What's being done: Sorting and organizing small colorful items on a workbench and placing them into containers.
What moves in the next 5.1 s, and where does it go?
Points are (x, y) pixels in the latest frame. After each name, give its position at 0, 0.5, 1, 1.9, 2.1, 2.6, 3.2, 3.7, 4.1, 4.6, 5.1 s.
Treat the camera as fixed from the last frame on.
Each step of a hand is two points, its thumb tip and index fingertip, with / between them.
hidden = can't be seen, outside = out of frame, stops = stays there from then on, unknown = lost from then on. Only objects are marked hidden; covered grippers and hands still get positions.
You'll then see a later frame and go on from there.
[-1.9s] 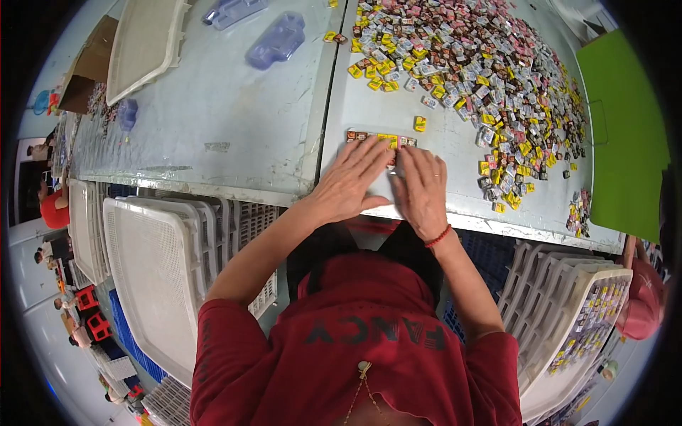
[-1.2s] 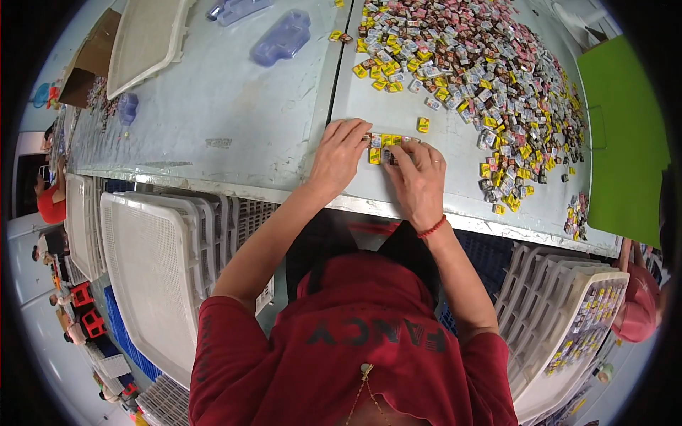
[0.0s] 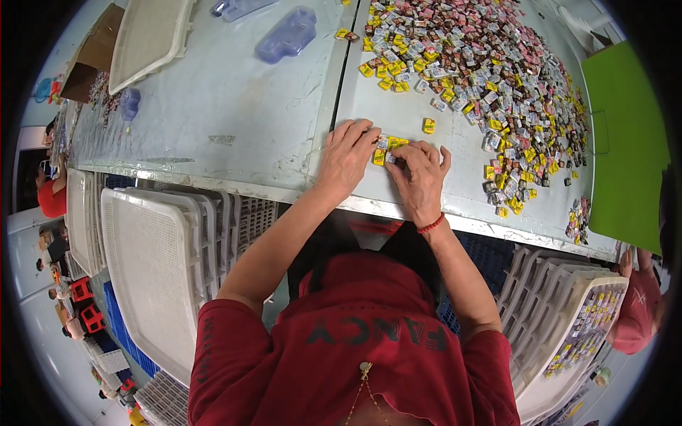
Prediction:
clear blister tray filled with small packets: (386, 147) (385, 148) (390, 152) (385, 157) (384, 157) (386, 156) (363, 155) stops
left hand: (372, 148)/(377, 131) (374, 148)/(379, 133) (375, 144)/(379, 132) (386, 142)/(385, 137) (383, 142)/(384, 137) (384, 141)/(383, 137) (365, 139)/(363, 135) stops
right hand: (390, 165)/(395, 153) (393, 158)/(397, 154) (430, 162)/(436, 150) (399, 174)/(399, 158) (398, 175)/(401, 165) (420, 176)/(420, 164) (392, 172)/(391, 160) (385, 174)/(383, 161) (384, 180)/(380, 163) (383, 175)/(380, 167) (388, 182)/(379, 170)

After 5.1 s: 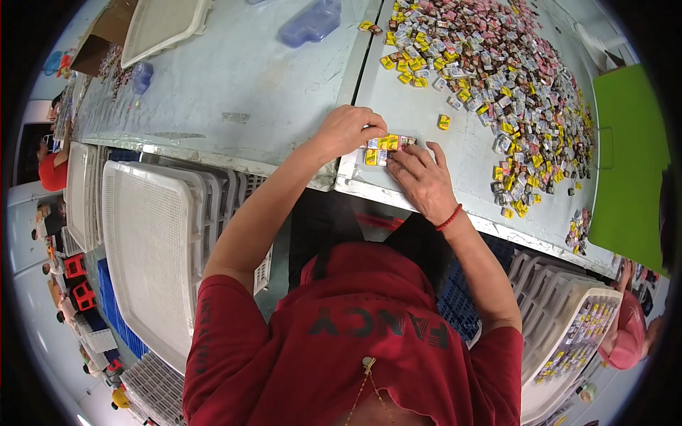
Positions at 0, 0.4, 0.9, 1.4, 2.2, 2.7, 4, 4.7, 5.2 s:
clear blister tray filled with small packets: (380, 148) (358, 143) (220, 94) (212, 86) stops
clear T-shaped blister tray: hidden hidden hidden hidden (314, 29) (294, 29) (428, 164) (407, 148) (405, 148)
stack of bluish blister trays: (309, 22) (309, 22) (309, 22) (318, 23) (312, 29) (294, 28) (295, 35) stops
left hand: (381, 134)/(379, 131) (361, 127)/(364, 122) (222, 89)/(224, 85) (345, 38)/(331, 31) (323, 38)/(317, 37) (303, 34)/(303, 35) (429, 181)/(430, 154) (399, 155)/(395, 122) (386, 119)/(382, 102)
right hand: (399, 175)/(392, 162) (408, 182)/(408, 165) (417, 181)/(414, 168) (418, 179)/(416, 166) (410, 178)/(411, 165) (404, 177)/(406, 163) (448, 166)/(453, 152) (437, 134)/(448, 117) (445, 132)/(452, 119)

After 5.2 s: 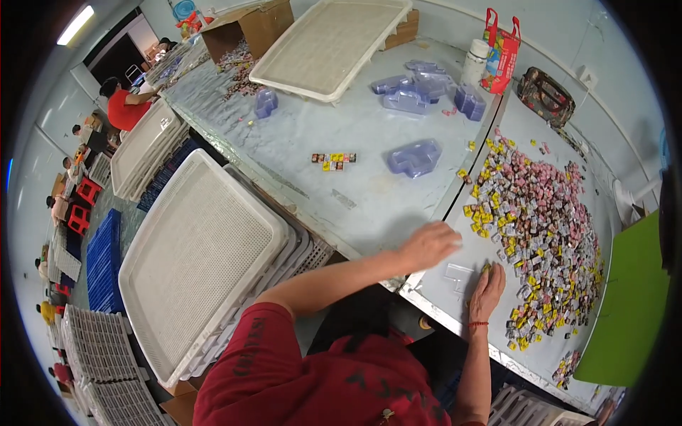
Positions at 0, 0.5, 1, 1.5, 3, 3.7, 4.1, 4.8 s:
clear T-shaped blister tray: (458, 278) (459, 283) (477, 277) stops
small yellow packet: (486, 267) (467, 303) (467, 303) (467, 303) (481, 310) (481, 309) (483, 305) (454, 272)
small brown packet: hidden hidden hidden hidden hidden (475, 221) (479, 231) (450, 262)
left hand: (454, 252)/(456, 239) (443, 288)/(455, 267) (469, 246)/(479, 235) (471, 257)/(483, 245) (459, 251)/(465, 239) (463, 226)/(473, 213) (473, 235)/(478, 226) (441, 264)/(446, 258)
right hand: (486, 274)/(494, 265) (500, 279)/(502, 268) (492, 265)/(498, 255) (497, 273)/(501, 263) (476, 313)/(484, 306) (477, 313)/(487, 307) (479, 310)/(489, 303) (451, 277)/(457, 269)

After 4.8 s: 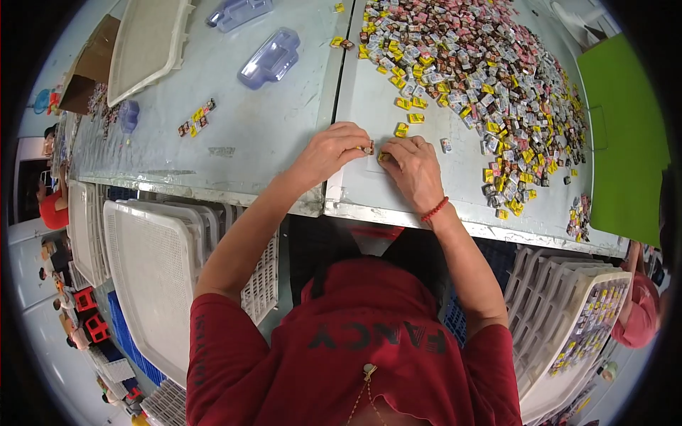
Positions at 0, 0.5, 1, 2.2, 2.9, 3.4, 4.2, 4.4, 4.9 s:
heap of small colorful packets: (485, 72) (485, 72) (485, 72) (483, 73) (477, 81) (479, 71) (488, 63) (488, 68) (495, 49)
left hand: (363, 154)/(366, 145) (367, 166)/(372, 147) (442, 81)/(445, 68) (420, 95)/(417, 82) (482, 15)/(464, 9) outside (490, 7)/(470, 16) (490, 12)/(471, 19) (498, 9)/(487, 18)
right hand: (385, 163)/(386, 150) (382, 168)/(384, 155) (456, 109)/(458, 103) (524, 52)/(529, 48) (518, 37)/(520, 38) (514, 8)/(516, 11) (504, 34)/(501, 33) (499, 29)/(497, 33) (499, 21)/(491, 23)

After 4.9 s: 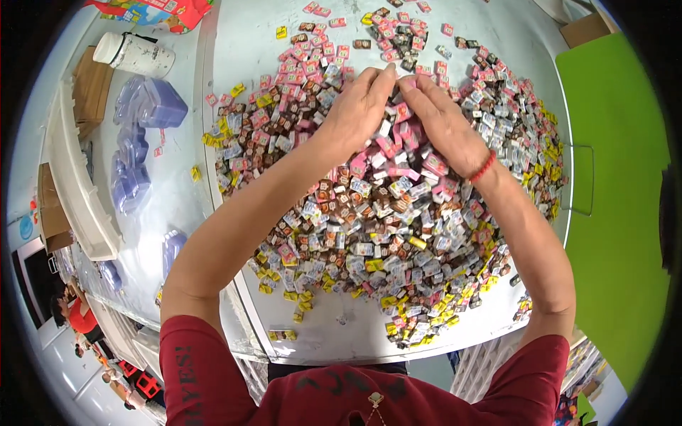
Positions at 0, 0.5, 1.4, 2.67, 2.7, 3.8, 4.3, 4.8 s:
small brown packet: hidden hidden (366, 308) (351, 324) (351, 324) (314, 324) (300, 320) (295, 327)
heap of small colorful packets: (389, 181) (385, 198) (391, 203) stops
left hand: (395, 73)/(388, 79) (371, 197)/(369, 158) (349, 321)/(351, 306) (303, 321)/(299, 318) (300, 320)/(295, 317) (303, 321)/(299, 322) (298, 322)/(296, 322) (358, 290)/(359, 287)
right hand: (404, 91)/(396, 85) (389, 200)/(385, 175) (363, 313)/(367, 302) (364, 322)/(364, 317) (364, 322)/(365, 318) (322, 322)/(317, 320) (309, 321)/(303, 317) (368, 312)/(365, 310)

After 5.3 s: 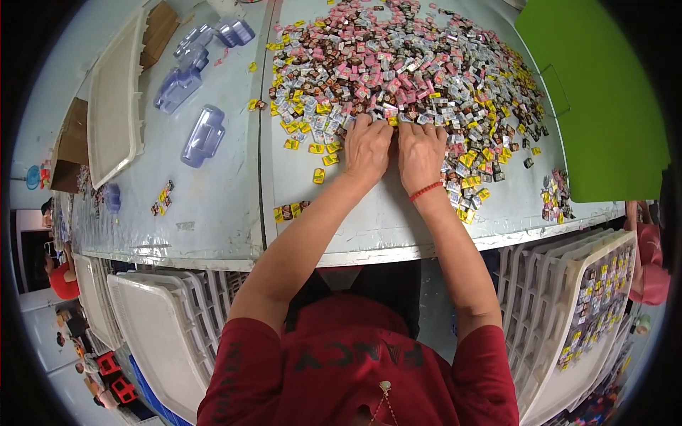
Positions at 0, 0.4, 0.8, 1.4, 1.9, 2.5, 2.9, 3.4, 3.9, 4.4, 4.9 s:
small pink packet: hidden hidden (317, 204) (317, 204) (317, 204) (304, 211) (262, 234) stops
small pink packet: hidden (381, 181) (378, 206) (375, 201) (296, 195) (294, 195) (293, 193) (308, 197) (323, 201) (323, 206) (317, 206)
small grey-white packet: hidden (400, 195) (398, 207) (396, 205) hidden hidden hidden (393, 198) (338, 206) (332, 202) (332, 205)
left hand: (383, 137)/(387, 131) (377, 187)/(375, 177) (374, 214)/(373, 203) (373, 219)/(380, 206) (295, 201)/(292, 194) (296, 206)/(293, 200) (295, 205)/(292, 199) (331, 210)/(328, 203) (318, 212)/(317, 204) (318, 209)/(318, 203) (326, 179)/(326, 168)
right hand: (403, 135)/(403, 135) (397, 198)/(400, 189) (400, 215)/(398, 197) (398, 211)/(398, 199) (361, 208)/(354, 199) (332, 203)/(338, 198) (339, 194)/(346, 194) (392, 203)/(389, 188) (341, 212)/(337, 201) (330, 219)/(327, 204) (331, 161)/(337, 153)

